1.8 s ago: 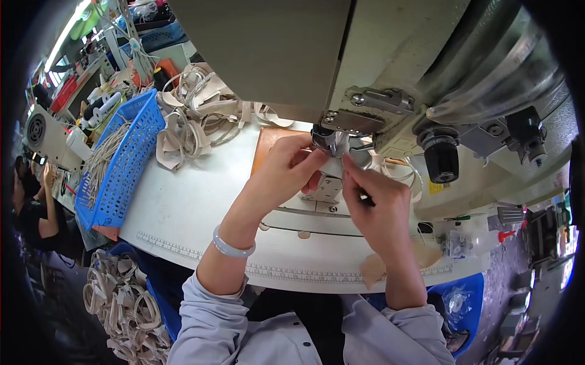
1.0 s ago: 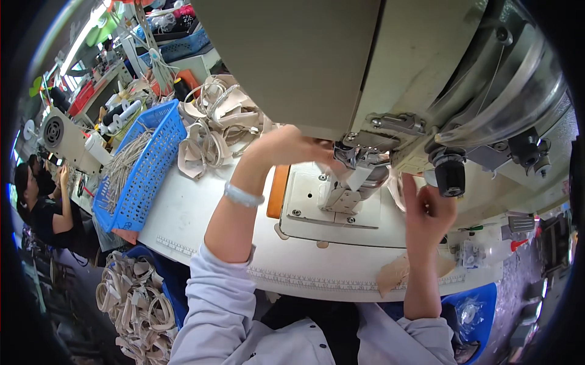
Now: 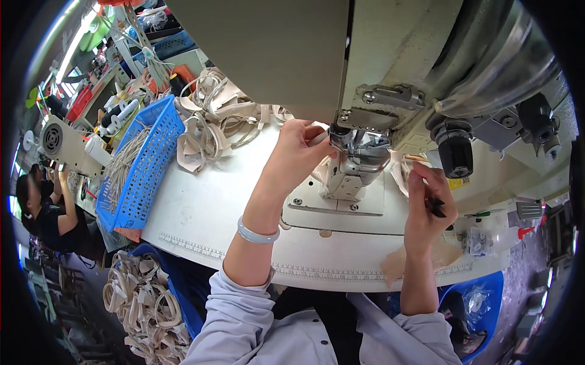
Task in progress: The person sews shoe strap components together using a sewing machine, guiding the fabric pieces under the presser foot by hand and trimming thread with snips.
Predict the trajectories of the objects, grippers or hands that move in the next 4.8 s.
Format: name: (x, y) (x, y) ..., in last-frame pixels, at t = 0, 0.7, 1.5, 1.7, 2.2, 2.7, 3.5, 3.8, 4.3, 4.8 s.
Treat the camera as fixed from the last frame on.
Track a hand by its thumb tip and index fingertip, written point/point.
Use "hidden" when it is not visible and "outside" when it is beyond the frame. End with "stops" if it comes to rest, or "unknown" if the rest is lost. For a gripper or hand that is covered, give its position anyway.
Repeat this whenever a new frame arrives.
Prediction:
black thread snips: (435, 206) (404, 209) (285, 177) (288, 173) (306, 182) (366, 215) (390, 185) (393, 194) (393, 194) (404, 193)
beige looped shoe strap: (324, 155) (201, 191) (199, 199) stops
beige looped shoe strap: hidden hidden hidden (247, 174) (234, 90) (297, 202) (338, 172) (342, 172) (340, 170) (336, 167)
bunch of beige shoe straps: (229, 111) (229, 111) (240, 141) (247, 138) stops
left hand: (335, 146)/(343, 141) (222, 204)/(218, 191) (259, 179)/(255, 177) (229, 171)/(223, 173) (231, 101)/(229, 93) (251, 170)/(270, 167) (339, 146)/(337, 147) (338, 153)/(340, 153) (338, 153)/(341, 151) (337, 144)/(342, 146)
right hand: (416, 176)/(417, 166) (385, 188)/(384, 177) (271, 179)/(273, 178) (267, 176)/(270, 179) (277, 177)/(283, 160) (326, 223)/(332, 209) (359, 176)/(353, 184) (357, 182)/(365, 179) (358, 184)/(369, 175) (385, 169)/(387, 164)

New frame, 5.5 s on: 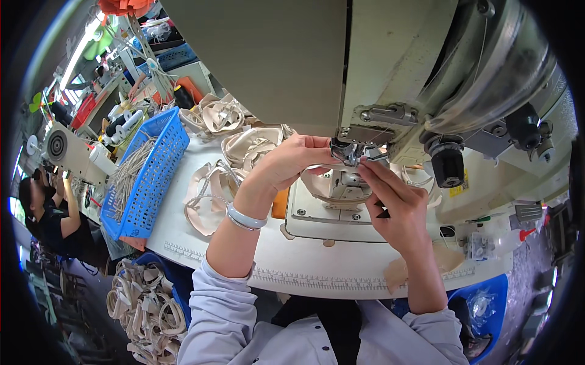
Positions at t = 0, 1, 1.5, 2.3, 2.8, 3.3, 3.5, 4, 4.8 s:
black thread snips: (382, 210) (394, 192) (389, 203) (390, 207) (394, 199) (395, 213) (394, 210) (394, 228) (391, 210)
beige looped shoe strap: (336, 179) (359, 188) (353, 193) (354, 194) (355, 189) (356, 187) (357, 184) (353, 183) (355, 178)
left hand: (341, 157)/(345, 159) (358, 187)/(353, 198) (353, 183)/(348, 196) (353, 182)/(348, 192) (352, 177)/(347, 186) (351, 188)/(345, 189) (350, 187)/(344, 186) (354, 190)/(357, 188) (352, 173)/(347, 185)
right hand: (378, 194)/(365, 172) (398, 186)/(371, 163) (392, 192)/(365, 166) (392, 190)/(370, 172) (395, 186)/(371, 166) (391, 191)/(370, 176) (389, 188)/(368, 175) (384, 205)/(379, 183) (369, 198)/(365, 174)

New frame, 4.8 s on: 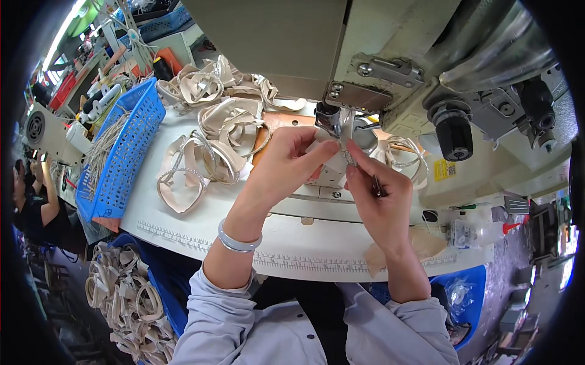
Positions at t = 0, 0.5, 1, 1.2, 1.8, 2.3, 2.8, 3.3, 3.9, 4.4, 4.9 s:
black thread snips: (377, 187) (379, 173) (377, 172) (419, 181) (390, 183) (359, 187) (364, 193) (362, 178) (304, 206) (260, 157) (291, 161)
beige looped shoe strap: (338, 151) (337, 139) (329, 125) (339, 143) (338, 145) (337, 142) (333, 141) (329, 134) (133, 167) (152, 178) (134, 186)
beige looped shoe strap: hidden hidden hidden hidden hidden hidden hidden (216, 158) (216, 158) (218, 159) (224, 166)
left hand: (336, 145)/(330, 158) (328, 132)/(327, 147) (314, 103)/(312, 102) (323, 129)/(325, 117) (323, 138)/(329, 119) (320, 136)/(330, 116) (323, 136)/(327, 119) (324, 122)/(326, 108) (165, 166)/(156, 149) (182, 191)/(167, 168) (162, 166)/(150, 152)
right hand: (353, 173)/(349, 147) (360, 154)/(356, 135) (365, 155)/(360, 134) (397, 157)/(399, 143) (367, 159)/(367, 148) (362, 173)/(349, 147) (366, 181)/(349, 151) (366, 174)/(354, 137) (294, 208)/(287, 193) (239, 160)/(252, 171) (257, 165)/(259, 159)

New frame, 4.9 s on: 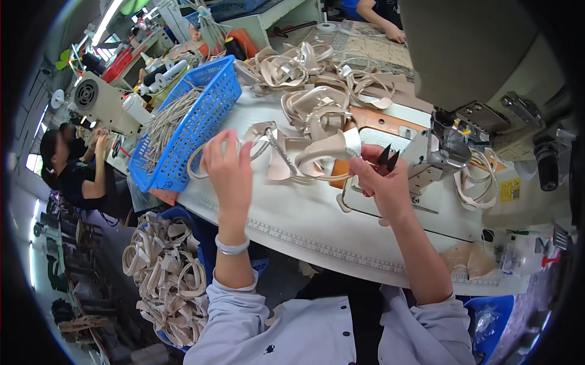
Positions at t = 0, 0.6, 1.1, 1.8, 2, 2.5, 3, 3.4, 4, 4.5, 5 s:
black thread snips: (387, 161) (444, 215) (455, 187) (452, 186) (456, 195) (461, 195) (448, 202) (445, 196) (455, 197) (461, 197) (460, 177)
beige looped shoe strap: (329, 155) (432, 188) (434, 165) (436, 162) (439, 163) (437, 162) (437, 160) (433, 161) (447, 173) (446, 174) (441, 172)
left hand: (240, 145)/(229, 128) (412, 183)/(409, 182) (422, 143)/(420, 143) (417, 140)/(416, 134) (419, 141)/(420, 134) (422, 137)/(423, 128) (417, 134)/(420, 127) (411, 136)/(417, 130) (433, 175)/(424, 183) (433, 172)/(423, 179) (433, 158)/(423, 165)
right hand: (352, 159)/(352, 153) (411, 210)/(431, 226) (430, 168)/(424, 187) (430, 162)/(419, 185) (433, 175)/(431, 178) (455, 172)/(460, 158) (447, 185)/(448, 157) (453, 193)/(446, 154) (457, 187)/(447, 152) (462, 189)/(447, 152) (468, 176)/(451, 141)

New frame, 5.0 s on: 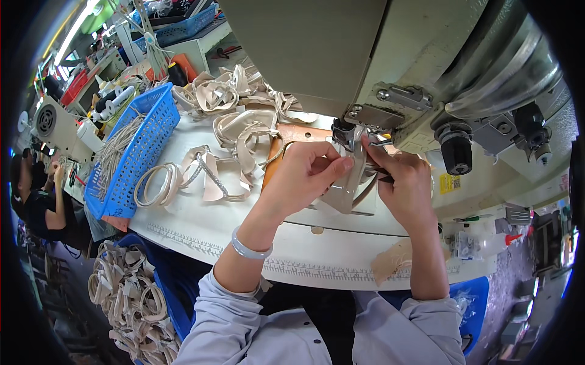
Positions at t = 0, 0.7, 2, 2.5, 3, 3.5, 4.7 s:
black thread snips: (385, 177) (384, 177) (373, 211) (375, 188) (415, 191) (428, 182) (230, 174)
beige looped shoe strap: (347, 175) (347, 170) (345, 164) (347, 153) (347, 159) (331, 151) (196, 190)
left hand: (348, 163)/(341, 172) (343, 165)/(339, 165) (348, 157)/(345, 154) (342, 144)/(341, 139) (328, 140)/(332, 128) (343, 146)/(343, 135) (181, 173)/(192, 174)
right hand: (395, 174)/(369, 144) (391, 179)/(367, 148) (365, 193)/(362, 168) (367, 182)/(362, 154) (387, 176)/(390, 165) (402, 162)/(401, 161) (228, 184)/(232, 176)

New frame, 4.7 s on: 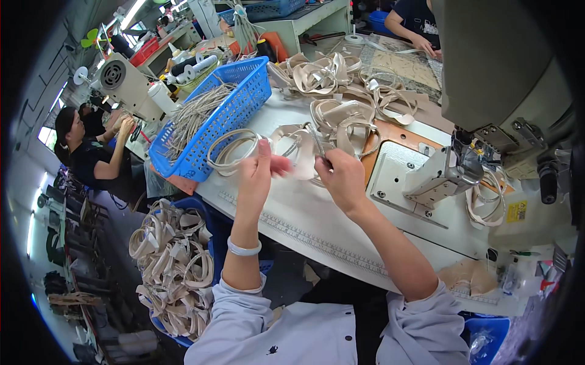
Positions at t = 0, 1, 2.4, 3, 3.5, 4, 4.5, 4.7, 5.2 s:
black thread snips: (323, 157) (399, 233) (472, 203) (468, 201) (469, 220) (464, 210) (495, 192) (492, 196) (456, 214)
beige looped shoe strap: (285, 166) (257, 180) stops
beige looped shoe strap: (309, 151) (387, 201) (451, 178) (450, 173) (451, 175) (449, 174) stops
left hand: (273, 146)/(281, 149) (385, 209)/(386, 202) (438, 154)/(441, 155) (438, 151)/(440, 148) (436, 158)/(435, 154) (439, 157)/(436, 149) (437, 156)/(439, 148) (438, 149)/(441, 141) (438, 151)/(439, 146)
right hand: (319, 167)/(324, 159) (367, 230)/(375, 223) (450, 186)/(440, 195) (448, 182)/(438, 193) (455, 195)/(462, 184) (465, 198)/(467, 174) (478, 179)/(480, 184) (480, 180)/(480, 188) (458, 197)/(459, 174)

